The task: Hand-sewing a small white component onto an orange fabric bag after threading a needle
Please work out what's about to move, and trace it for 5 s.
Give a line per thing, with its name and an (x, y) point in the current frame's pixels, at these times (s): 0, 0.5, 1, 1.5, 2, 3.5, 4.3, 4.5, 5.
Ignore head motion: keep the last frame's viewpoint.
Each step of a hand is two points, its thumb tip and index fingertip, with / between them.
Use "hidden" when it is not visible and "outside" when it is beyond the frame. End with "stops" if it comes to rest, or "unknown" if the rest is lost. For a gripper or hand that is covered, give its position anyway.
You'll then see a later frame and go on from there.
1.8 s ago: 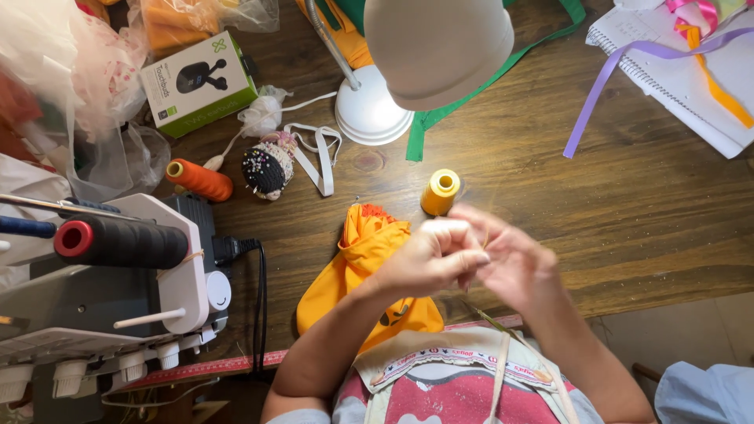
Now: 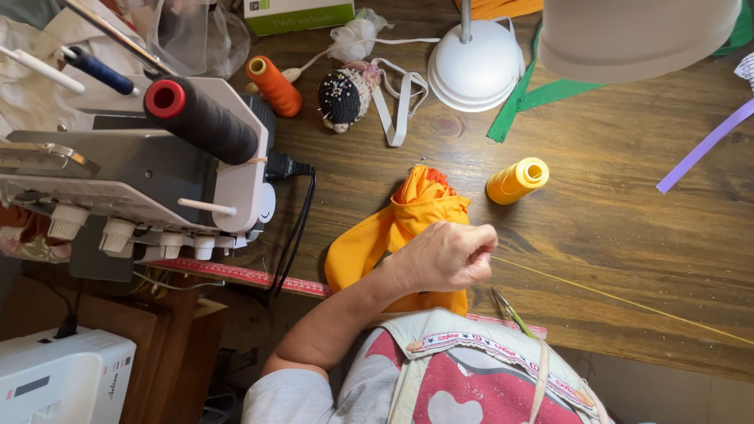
orange fabric bag: (398, 236) (398, 236) (398, 236) (412, 249) (435, 260) (485, 294) (445, 269) (436, 262) (438, 256)
yellow thread cone: (516, 181) (516, 181) (402, 115) (328, 136) stops
left hand: (487, 257)/(480, 255) (521, 241)/(515, 230) (417, 119)/(407, 98) (356, 131)/(329, 116) (463, 216)/(446, 215) (562, 259)/(563, 255) (490, 220)/(494, 215) (465, 199)/(469, 191) (471, 199)/(475, 191)

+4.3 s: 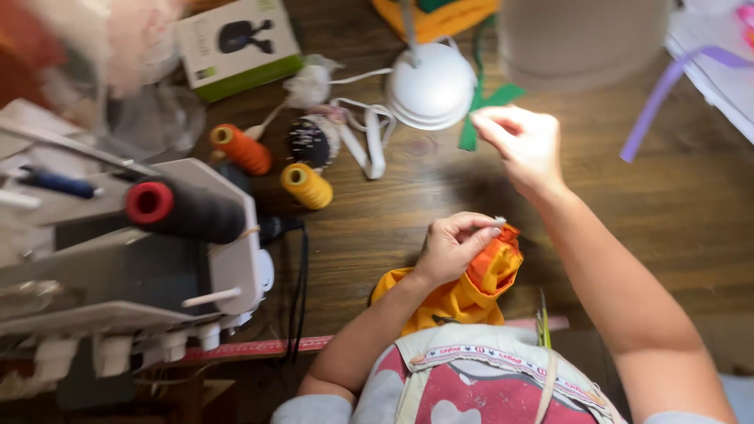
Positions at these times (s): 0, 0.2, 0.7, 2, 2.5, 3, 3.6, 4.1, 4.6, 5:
orange fabric bag: (465, 289) (438, 281) (422, 265) (513, 293) (523, 296) (516, 298) stops
left hand: (498, 231)/(499, 225) (464, 215)/(466, 206) (471, 214)/(472, 206) (506, 261)/(514, 257) (518, 252)/(525, 253) (521, 257)/(528, 255) (520, 264)/(524, 258) (516, 260)/(519, 252) (522, 260)/(529, 255) (523, 265)/(527, 263)
right hand: (473, 123)/(475, 122) (357, 97)/(354, 89) (325, 112)/(317, 104) (527, 255)/(529, 254) (536, 250)/(540, 252) (527, 255)/(533, 243) (531, 253)/(531, 253) (532, 252)/(532, 247) (533, 242)/(529, 248) (536, 246)/(529, 254)

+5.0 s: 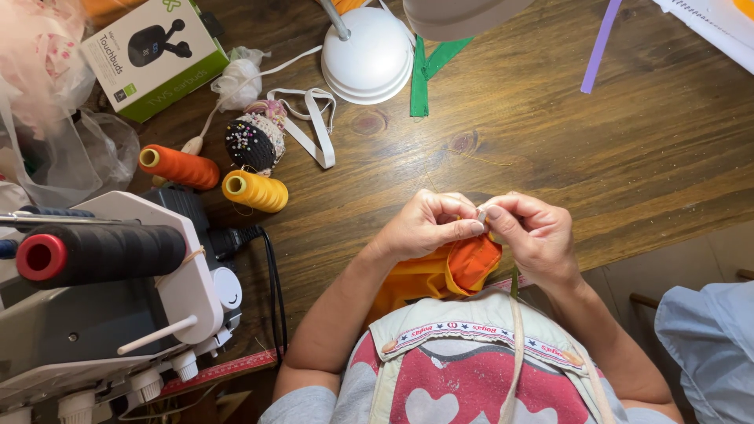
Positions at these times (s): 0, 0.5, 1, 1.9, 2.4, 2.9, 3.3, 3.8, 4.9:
sewing needle with yellow thread: (485, 210) (490, 211) (502, 224) (487, 205) (488, 206) (489, 212) (486, 213) (483, 214) (478, 203)
left hand: (482, 228)/(486, 225) (487, 223)/(494, 216) (473, 204)/(479, 202) (479, 209)/(481, 206) (476, 207)/(479, 206) (479, 212)/(480, 212) (478, 212)/(481, 214) (481, 216)/(483, 217) (475, 209)/(478, 209)
right hand: (489, 206)/(484, 215) (489, 213)/(493, 211) (523, 208)/(524, 163) (495, 206)/(492, 207) (490, 205)/(491, 204) (492, 210)/(494, 209) (489, 210)/(492, 209) (481, 214)/(485, 211) (480, 210)/(477, 214)

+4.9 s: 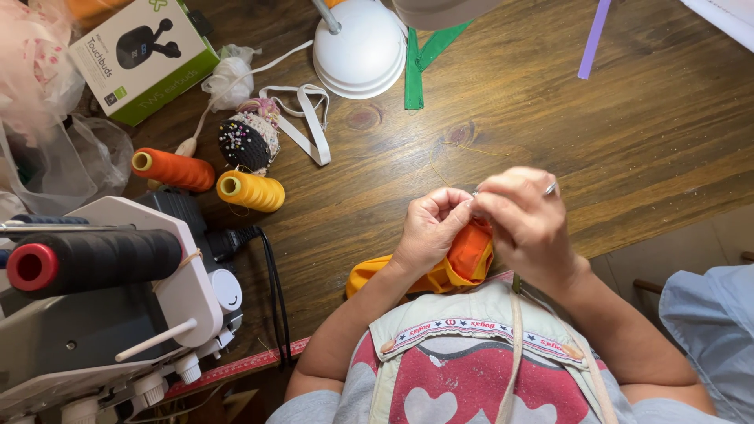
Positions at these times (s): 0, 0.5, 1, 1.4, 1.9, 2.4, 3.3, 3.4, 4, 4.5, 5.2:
sewing needle with yellow thread: (476, 197) (483, 201) (489, 205) (494, 208) (485, 207) (502, 211) (488, 201) (489, 202) (490, 211) stops
left hand: (474, 203)/(477, 202) (469, 198)/(471, 197) (471, 199)/(472, 199) (474, 208)/(476, 205) (474, 208)/(478, 204) (474, 208)/(479, 206) (478, 220)/(478, 217) (477, 224)/(477, 219) (478, 229)/(477, 227) stops

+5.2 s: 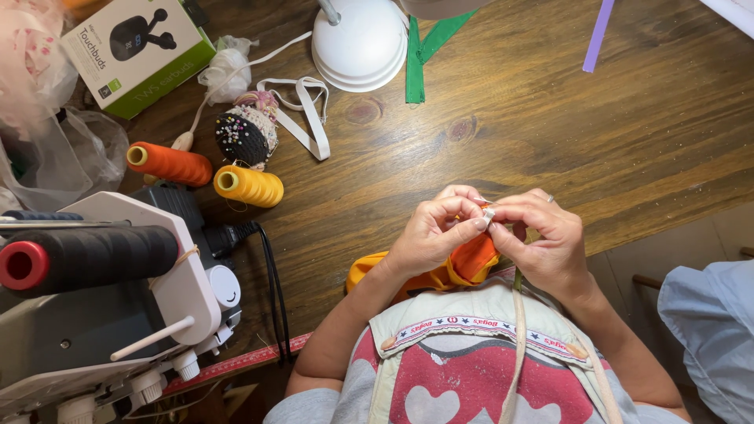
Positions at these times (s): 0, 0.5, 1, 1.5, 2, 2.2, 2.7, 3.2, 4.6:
right hand: (488, 221)/(489, 217) (487, 218)/(487, 219) (487, 219)/(495, 222) (483, 221)/(486, 223) (484, 216)/(487, 220) (481, 212)/(485, 219) (494, 216)/(495, 221) (504, 217)/(511, 219) (482, 220)/(483, 218)

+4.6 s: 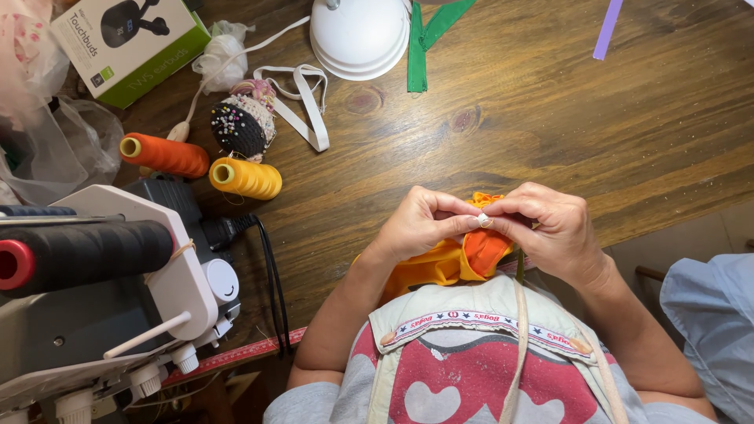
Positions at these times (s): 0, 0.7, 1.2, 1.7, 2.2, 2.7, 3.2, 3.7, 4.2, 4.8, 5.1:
orange fabric bag: (448, 259) (452, 260) (452, 260) (455, 259) (447, 260) (445, 250) (489, 212) (500, 210) stops
sewing needle with yellow thread: (487, 216) (512, 219) (506, 219) (500, 219) (493, 219) (497, 204) (545, 106) (557, 133) (537, 145) (540, 137) (544, 132)
left hand: (480, 224)/(484, 212) (479, 224)/(481, 223) (477, 223)/(477, 219) (481, 218)/(482, 215) (476, 222)/(480, 218) (480, 205)/(483, 200) (524, 107)/(518, 110) (517, 155)/(514, 151) (520, 163)/(518, 158) (523, 157)/(520, 146) (531, 153)/(529, 138)
right hand: (484, 215)/(485, 213) (522, 217)/(527, 218) unknown

